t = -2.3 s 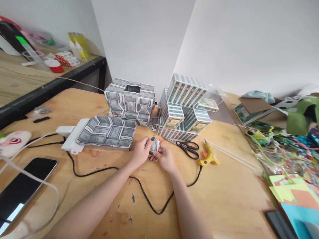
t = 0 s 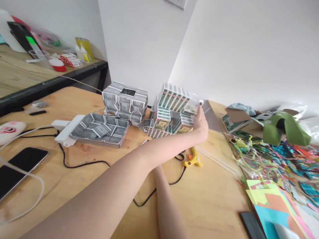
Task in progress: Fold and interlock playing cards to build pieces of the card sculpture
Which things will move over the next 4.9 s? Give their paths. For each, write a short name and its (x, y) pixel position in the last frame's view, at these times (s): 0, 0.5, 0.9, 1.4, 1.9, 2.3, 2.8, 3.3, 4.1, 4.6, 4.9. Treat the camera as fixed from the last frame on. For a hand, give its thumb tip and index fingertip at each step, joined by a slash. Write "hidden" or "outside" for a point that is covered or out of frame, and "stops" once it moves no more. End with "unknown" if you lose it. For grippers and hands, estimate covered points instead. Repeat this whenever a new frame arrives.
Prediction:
green playing card box: (193, 109) (210, 124) (171, 153) (151, 147) (148, 146) (148, 144) (148, 144) (145, 144) stops
left hand: (205, 123)/(211, 119) (220, 138)/(219, 142) (166, 149)/(167, 137) (143, 141)/(144, 137) (141, 142)/(142, 139) (141, 144)/(142, 136) stops

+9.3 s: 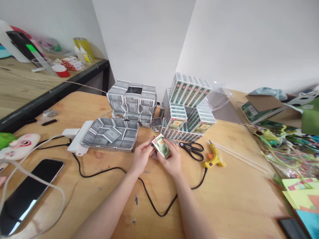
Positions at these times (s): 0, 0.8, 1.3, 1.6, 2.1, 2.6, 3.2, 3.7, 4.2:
green playing card box: (161, 146) (161, 146) (162, 146) (166, 143) (171, 146) (170, 146) (164, 148) (171, 150) (170, 151)
left hand: (155, 145)/(155, 137) (156, 146)/(155, 137) (155, 146)/(156, 137) (154, 145)/(156, 137) (150, 145)/(151, 143) (151, 151)/(157, 153) (148, 145)/(149, 142) (149, 148)/(152, 147) (152, 152)/(158, 151)
right hand: (160, 153)/(163, 140) (160, 152)/(162, 140) (161, 152)/(164, 140) (168, 147)/(166, 142) (180, 143)/(172, 144) (174, 145)/(174, 148) (166, 149)/(165, 146) (174, 144)/(174, 140) (174, 143)/(175, 140)

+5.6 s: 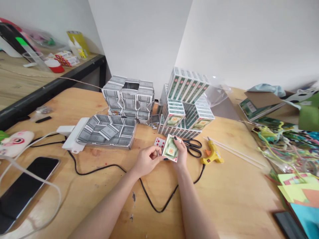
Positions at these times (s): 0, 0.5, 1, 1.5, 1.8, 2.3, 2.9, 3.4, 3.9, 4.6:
green playing card box: (171, 149) (167, 145) (167, 144) (165, 145) (166, 145) (166, 146) (168, 148) (166, 150) (160, 145) (161, 148)
clear plastic wrapper scrap: hidden hidden hidden (155, 162) (157, 163) (160, 166) (160, 166) (160, 166) hidden hidden
left hand: (165, 157)/(160, 157) (158, 153)/(155, 155) (155, 153)/(156, 152) (162, 151)/(157, 158) (163, 152)/(160, 155) (162, 153)/(161, 155) (164, 157)/(163, 160) (162, 156)/(162, 145) (153, 148)/(154, 143) (157, 149)/(156, 146)
right hand: (174, 140)/(175, 140) (176, 139)/(176, 142) (175, 139)/(175, 140) (174, 140)/(173, 139) (174, 140)/(173, 137) (174, 140)/(173, 135) (173, 139)/(172, 141) (167, 141)/(163, 143) (165, 145)/(160, 140) (164, 147)/(160, 141)

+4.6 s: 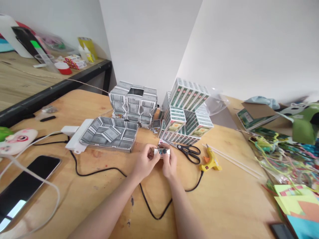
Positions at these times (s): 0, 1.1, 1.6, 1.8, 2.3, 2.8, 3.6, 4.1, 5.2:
green playing card box: (161, 152) (160, 153) (160, 151) (159, 151) (157, 149) (161, 143) (173, 144) (175, 146) (171, 146)
left hand: (158, 153)/(157, 150) (155, 151)/(153, 150) (152, 146)/(154, 148) (152, 145)/(154, 147) (151, 147)/(152, 145) (150, 144)/(146, 147) (157, 154)/(160, 151) (160, 157)/(162, 148) (161, 158)/(159, 144)
right hand: (164, 152)/(161, 146) (168, 150)/(162, 145) (167, 149)/(162, 147) (167, 149)/(162, 147) (168, 150)/(166, 138) (163, 157)/(172, 135) (175, 149)/(181, 140) (178, 148)/(180, 140) (177, 147)/(177, 141)

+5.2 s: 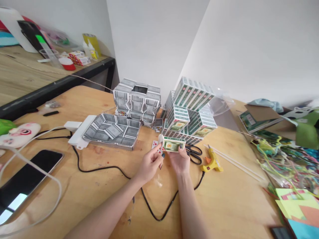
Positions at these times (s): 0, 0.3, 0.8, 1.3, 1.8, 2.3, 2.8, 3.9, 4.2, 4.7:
green playing card box: (173, 145) (173, 146) (168, 147) (169, 147) (169, 147) (169, 148) (174, 148) (187, 152) (191, 151) (175, 141)
left hand: (163, 156)/(161, 142) (162, 153)/(162, 144) (158, 149)/(157, 148) (158, 149)/(158, 147) (159, 149)/(159, 146) (160, 150)/(159, 150) (160, 151)/(159, 150) (156, 150)/(150, 153) (154, 147)/(152, 139) (151, 148)/(154, 143)
right hand: (179, 146)/(180, 141) (180, 147)/(180, 141) (176, 148)/(175, 142) (177, 147)/(176, 142) (178, 146)/(176, 140) (178, 147)/(176, 142) (185, 147)/(186, 140) (197, 145)/(193, 142) (191, 145)/(188, 148) (182, 142)/(177, 145)

